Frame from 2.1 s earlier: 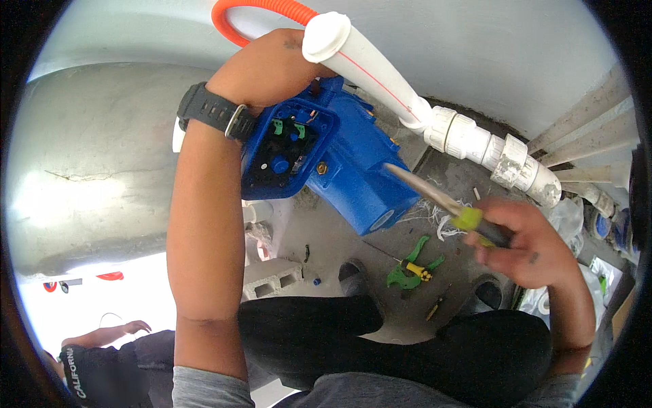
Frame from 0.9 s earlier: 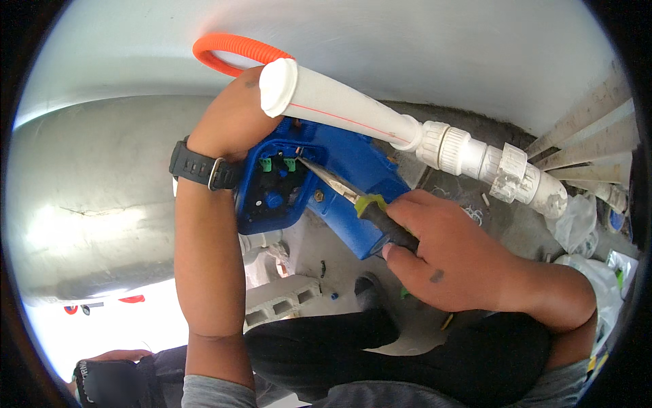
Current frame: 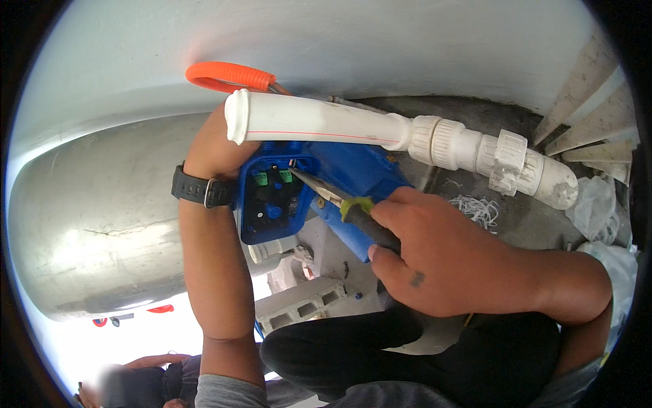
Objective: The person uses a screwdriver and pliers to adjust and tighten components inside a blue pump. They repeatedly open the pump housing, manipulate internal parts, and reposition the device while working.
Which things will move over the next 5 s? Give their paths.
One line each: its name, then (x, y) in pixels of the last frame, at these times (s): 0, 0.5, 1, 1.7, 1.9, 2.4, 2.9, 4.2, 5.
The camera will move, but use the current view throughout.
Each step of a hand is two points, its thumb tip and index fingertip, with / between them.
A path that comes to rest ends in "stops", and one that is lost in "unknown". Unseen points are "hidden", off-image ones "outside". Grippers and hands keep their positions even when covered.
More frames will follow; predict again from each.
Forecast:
needle-nose pliers with green and black handles: (352, 208) (353, 208) (353, 206) (345, 191) (341, 189) (342, 201) (336, 184) (341, 209) (359, 200)
left hand: (281, 116)/(288, 102) (282, 116)/(286, 99) (273, 116)/(281, 98) (270, 111)/(274, 96) (272, 111)/(278, 97) (275, 112)/(282, 104) (274, 112)/(278, 102) (278, 114)/(286, 100) (279, 104)/(285, 101)
right hand: (379, 256)/(388, 229) (383, 255)/(392, 231) (385, 253)/(394, 232) (392, 224)/(413, 216) (383, 226)/(404, 210) (375, 243)/(394, 229) (382, 218)/(401, 203) (363, 266)/(378, 241) (393, 237)/(396, 214)

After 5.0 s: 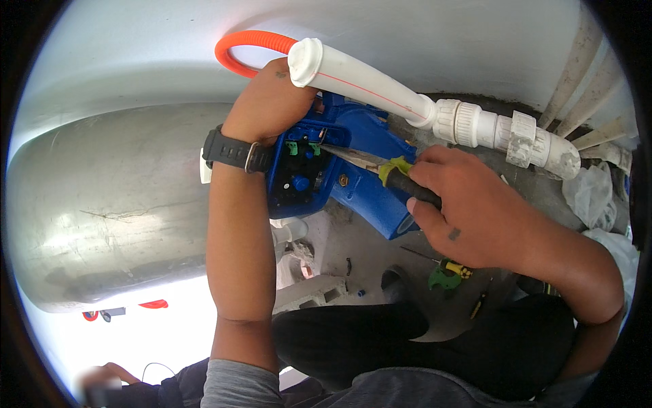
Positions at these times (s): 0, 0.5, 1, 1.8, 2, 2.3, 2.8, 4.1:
needle-nose pliers with green and black handles: (390, 171) (392, 172) (385, 178) (378, 174) (375, 171) (378, 172) (378, 167) (381, 166)
left hand: (314, 79)/(316, 80) (311, 82)/(316, 82) (311, 76)/(316, 80) (310, 81)/(314, 81) (307, 83)/(311, 81) (306, 84)/(311, 79) (305, 83)/(311, 80) (300, 87)/(306, 76)
right hand: (424, 205)/(424, 186) (419, 206)/(418, 185) (410, 218)/(415, 199) (405, 219)/(419, 206) (410, 204)/(425, 196) (404, 217)/(416, 199) (414, 217)/(424, 201) (425, 203)/(433, 194)

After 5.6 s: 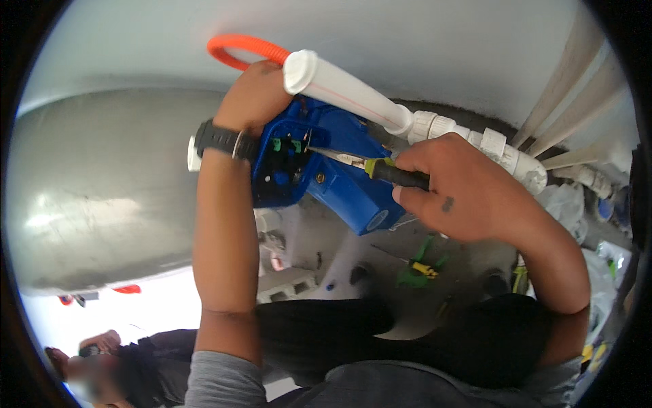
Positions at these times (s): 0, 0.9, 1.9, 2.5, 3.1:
needle-nose pliers with green and black handles: (374, 167) (393, 159) (399, 150) (414, 158) (523, 254)
left hand: (302, 77)/(301, 72) (339, 66)/(309, 69) (319, 157)/(307, 147) (315, 150)/(311, 157) (328, 169)/(316, 161)
right hand: (407, 197)/(420, 191) (410, 183)/(423, 182) (419, 174)/(427, 168) (440, 192)/(452, 185) (521, 272)/(527, 259)

